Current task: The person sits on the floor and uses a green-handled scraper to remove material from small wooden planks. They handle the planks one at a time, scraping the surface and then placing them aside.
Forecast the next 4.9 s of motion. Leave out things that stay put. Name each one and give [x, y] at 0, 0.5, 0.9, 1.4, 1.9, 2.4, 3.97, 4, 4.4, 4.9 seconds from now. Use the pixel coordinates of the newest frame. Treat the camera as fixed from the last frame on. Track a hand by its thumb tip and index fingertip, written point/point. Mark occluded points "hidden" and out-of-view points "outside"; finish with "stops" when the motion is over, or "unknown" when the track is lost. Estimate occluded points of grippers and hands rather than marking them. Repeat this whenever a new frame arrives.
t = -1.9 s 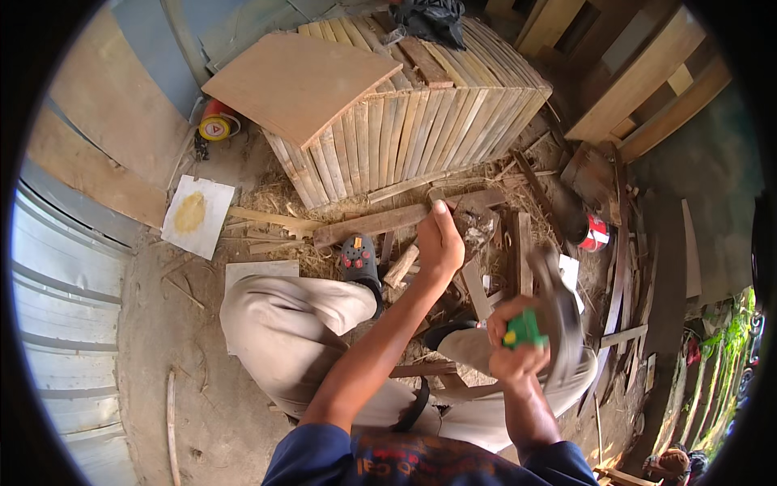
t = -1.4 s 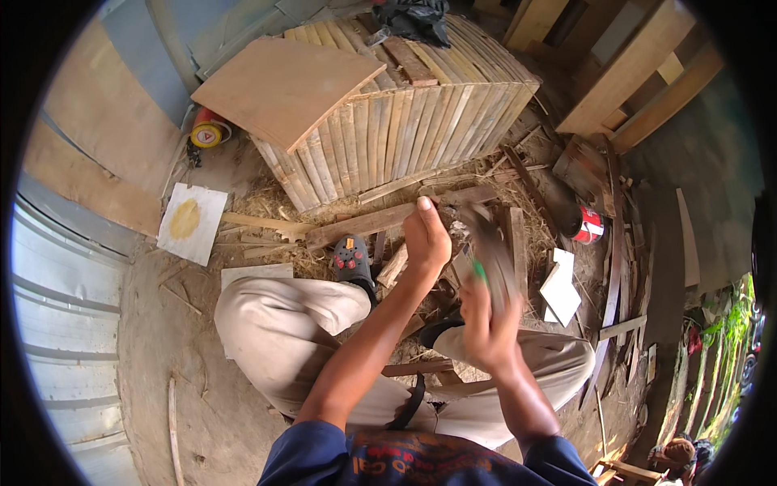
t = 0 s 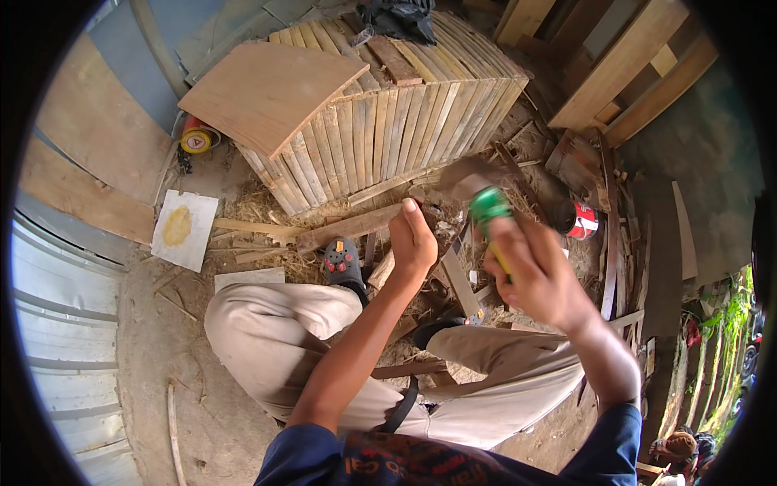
green-handled claw hammer: [490, 209] [512, 196] [533, 246] [478, 258] [505, 299] [493, 255] [521, 314] [527, 323] [492, 325] [475, 263]
dark wooden beam with nails: [437, 237] [440, 236] [438, 231] [439, 236] [431, 234] [441, 235] [420, 241] [422, 241] [428, 234] [415, 233]
left hand: [406, 198]/[420, 220] [410, 198]/[425, 216] [410, 199]/[423, 217] [411, 200]/[429, 215] [402, 199]/[414, 222] [416, 199]/[424, 221] [396, 198]/[408, 221] [395, 198]/[405, 222] [397, 196]/[412, 214] [373, 188]/[388, 215]
right hand: [510, 211]/[489, 229] [520, 210]/[500, 226] [521, 261]/[503, 245] [483, 277]/[471, 288] [481, 310]/[477, 294] [490, 277]/[481, 275] [521, 325]/[479, 305] [537, 347]/[493, 312] [501, 334]/[460, 308] [445, 265]/[445, 278]

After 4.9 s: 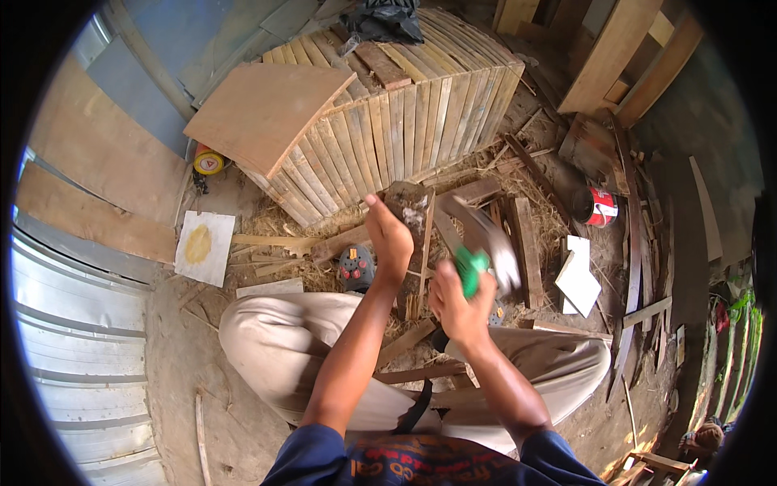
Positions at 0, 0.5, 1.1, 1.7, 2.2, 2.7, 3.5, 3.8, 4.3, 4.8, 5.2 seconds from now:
green-handled claw hammer: [472, 264] [487, 322] [497, 266] [497, 307] [477, 265] [486, 341] [507, 254] [514, 248] [529, 308] [510, 245] [500, 267]
dark wooden beam with nails: [413, 237] [405, 238] [397, 236] [434, 246] [443, 256] [455, 250] [450, 245] [457, 242] [451, 241] [451, 236] [448, 243]
left hand: [365, 196]/[386, 221] [354, 194]/[377, 218] [339, 188]/[367, 178] [400, 194]/[416, 191] [409, 196]/[434, 221] [425, 200]/[449, 215] [423, 202]/[438, 228] [427, 199]/[441, 228] [417, 199]/[435, 226] [416, 203]/[438, 223] [455, 225]/[437, 214]
right hand: [441, 268]/[443, 281] [451, 310]/[446, 300] [464, 262]/[451, 268] [469, 310]/[484, 290] [464, 300]/[491, 274] [465, 364]/[484, 307] [501, 285]/[511, 274] [508, 266]/[521, 272] [513, 300]/[515, 280] [503, 262]/[498, 272] [495, 269]/[487, 282]

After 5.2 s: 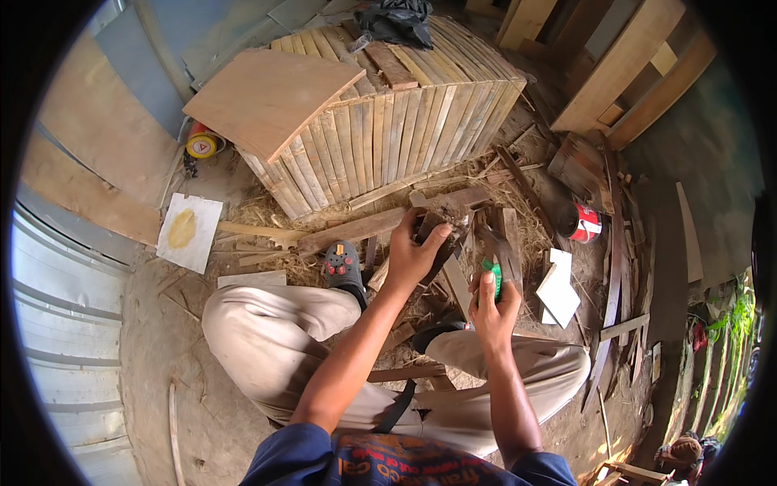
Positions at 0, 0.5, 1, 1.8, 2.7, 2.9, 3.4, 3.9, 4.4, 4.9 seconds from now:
green-handled claw hammer: [490, 270] [494, 292] [488, 289] [498, 278] [518, 253] [534, 233] [508, 210] [506, 227] [502, 237] [499, 242]
dark wooden beam with nails: [442, 243] [425, 234] [433, 250] [407, 240] [435, 248] [450, 238] [453, 245] [464, 257] [464, 266] [469, 277]
left hand: [451, 225]/[433, 215] [433, 214]/[413, 199] [417, 222]/[415, 211] [406, 203]/[399, 193] [434, 221]/[427, 210] [448, 230]/[437, 219] [459, 240]/[453, 231] [483, 276]/[467, 244] [488, 292]/[470, 255] [498, 303]/[476, 268]
right hand: [486, 271]/[476, 283] [502, 294]/[468, 287] [503, 291]/[466, 295] [499, 305]/[506, 272] [521, 237]/[519, 228] [529, 208]/[524, 213] [486, 180]/[494, 209] [464, 176]/[464, 191] [461, 207]/[467, 219] [464, 211]/[451, 221]

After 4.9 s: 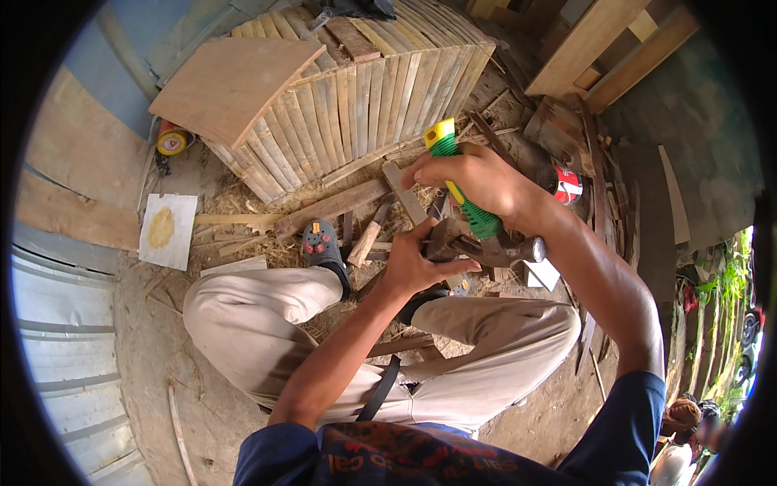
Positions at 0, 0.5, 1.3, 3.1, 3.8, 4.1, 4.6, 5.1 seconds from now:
green-handled claw hammer: [471, 204] [462, 204] [458, 211] [499, 237] [417, 195] [635, 199] [631, 75] [643, 80]
dark wooden beam with nails: [444, 243] [441, 242] [445, 254] [379, 213] [383, 208] [372, 204] [387, 211] [381, 207]
left hand: [476, 268]/[451, 234] [469, 265]/[450, 228] [476, 278]/[453, 240] [373, 186]/[374, 177] [343, 178]/[357, 181] [325, 178]/[331, 181] [350, 180]/[360, 196] [344, 176]/[353, 195]
right hand: [431, 175]/[419, 186] [413, 175]/[402, 185] [411, 187]/[405, 201] [467, 271]/[500, 214] [430, 213]/[422, 215] [603, 250]/[529, 187] [635, 133]/[553, 116] [633, 136]/[557, 113]

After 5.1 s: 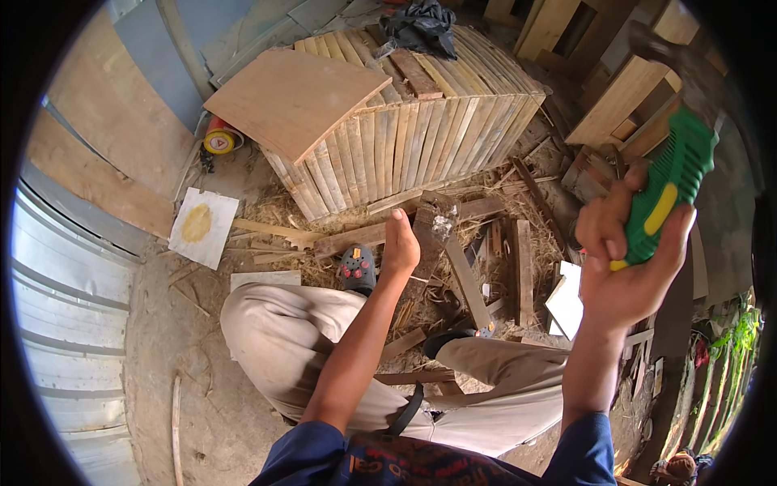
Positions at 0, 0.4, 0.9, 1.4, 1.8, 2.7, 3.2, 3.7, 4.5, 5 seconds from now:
green-handled claw hammer: [680, 164] [628, 169] [620, 171] [638, 247] [564, 210] [503, 212] [532, 192] [593, 185] [527, 257] [503, 298]
dark wooden beam with nails: [427, 243] [423, 238] [431, 245] [423, 234] [423, 232] [428, 235] [429, 243] [448, 248] [416, 257] [445, 257]
left hand: [397, 209]/[402, 227] [388, 204]/[397, 225] [398, 209]/[406, 228] [390, 202]/[398, 225] [389, 202]/[398, 223] [398, 205]/[404, 223] [397, 212]/[403, 230] [418, 221]/[427, 238] [391, 215]/[418, 213] [463, 229]/[454, 207]
right hand: [665, 212]/[609, 187] [638, 214]/[586, 210] [626, 209]/[581, 209] [628, 281]/[575, 274] [578, 236]/[539, 249] [531, 226]/[500, 249] [558, 220]/[526, 244] [614, 228]/[558, 241] [525, 273]/[517, 287] [500, 300]/[492, 319]

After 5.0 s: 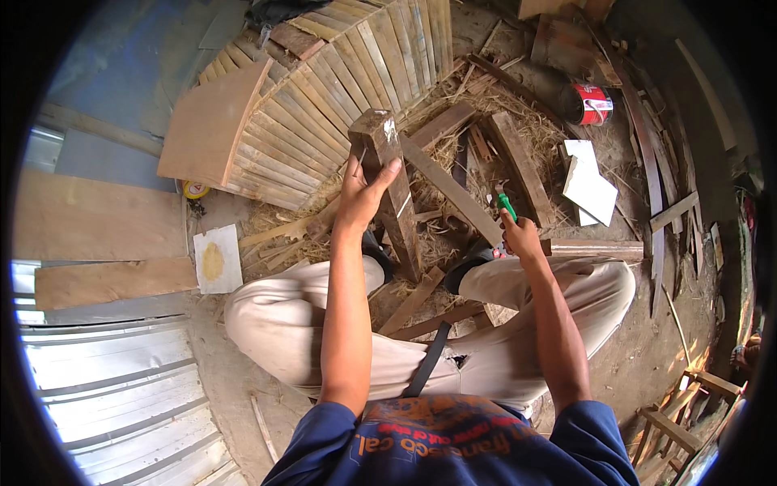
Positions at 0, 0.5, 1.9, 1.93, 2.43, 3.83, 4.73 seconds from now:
green-handled claw hammer: [506, 205] [506, 219] [489, 224] [488, 224] [487, 225] [480, 225] [481, 228]
dark wooden beam with nails: [392, 194] [386, 218] [408, 271] [408, 271] [413, 248] [404, 261] [409, 257]
left hand: [392, 158]/[382, 140] [382, 130]/[376, 147] [401, 214]/[392, 231] [403, 218]/[391, 231] [408, 194]/[386, 199] [397, 211]/[383, 218] [409, 223]/[391, 230]
right hand: [502, 210]/[503, 232] [501, 220]/[507, 247] [488, 229]/[498, 249] [487, 229]/[498, 249] [486, 229]/[498, 247] [478, 228]/[489, 239] [479, 238]/[489, 236]

